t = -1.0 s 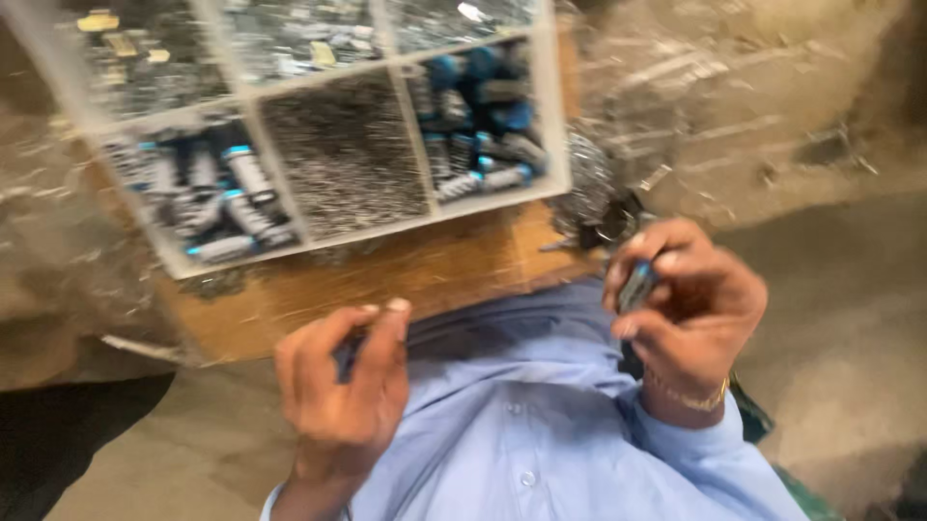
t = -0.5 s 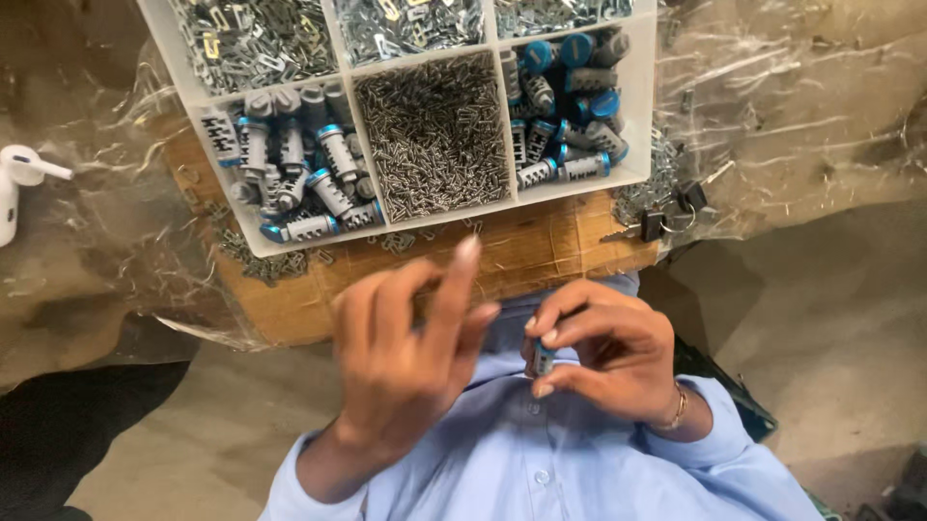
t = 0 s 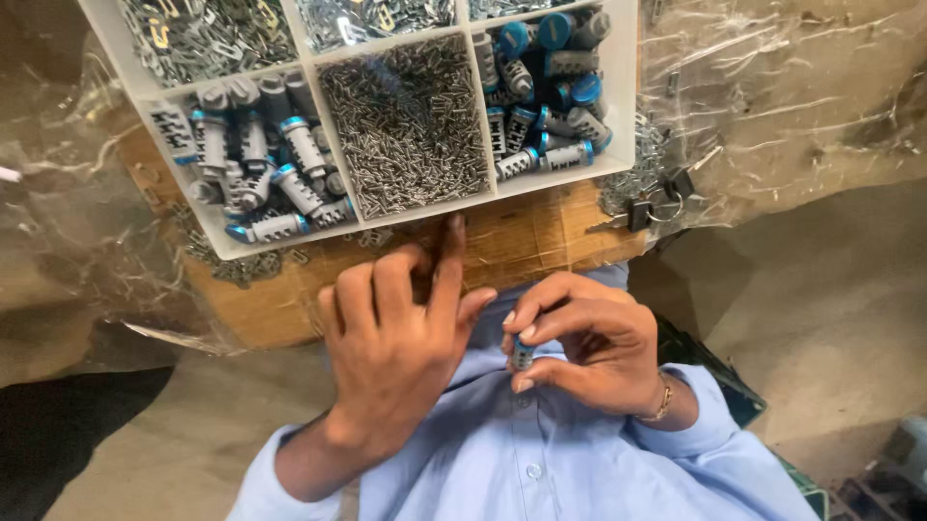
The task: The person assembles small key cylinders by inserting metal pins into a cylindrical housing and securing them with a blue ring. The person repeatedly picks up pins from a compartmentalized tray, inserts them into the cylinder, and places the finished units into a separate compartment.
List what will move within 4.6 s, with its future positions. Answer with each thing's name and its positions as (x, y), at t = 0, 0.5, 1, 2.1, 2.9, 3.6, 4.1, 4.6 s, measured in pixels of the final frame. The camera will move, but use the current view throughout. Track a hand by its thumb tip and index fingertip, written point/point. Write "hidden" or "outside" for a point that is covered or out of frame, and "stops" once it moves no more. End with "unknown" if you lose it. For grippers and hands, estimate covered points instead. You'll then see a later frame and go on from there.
grey key cylinder with blue ring: (521, 353) (537, 331) (557, 324) (629, 332) (555, 320) (492, 353) (510, 340) (523, 328)
small flat metal wafer: hidden hidden hidden (586, 211) (548, 324) hidden hidden hidden
left hand: (467, 304)/(448, 256) (446, 330)/(466, 307) (517, 325)/(516, 310) (561, 249)/(582, 211) (530, 338)/(538, 315) (360, 313)/(317, 278) (319, 309)/(309, 311) (437, 357)/(437, 346)
right hand: (527, 375)/(531, 341) (537, 357)/(546, 303) (557, 349)/(563, 300) (621, 356)/(635, 302) (555, 342)/(562, 295) (499, 377)/(487, 335) (513, 363)/(512, 318) (529, 353)/(530, 305)

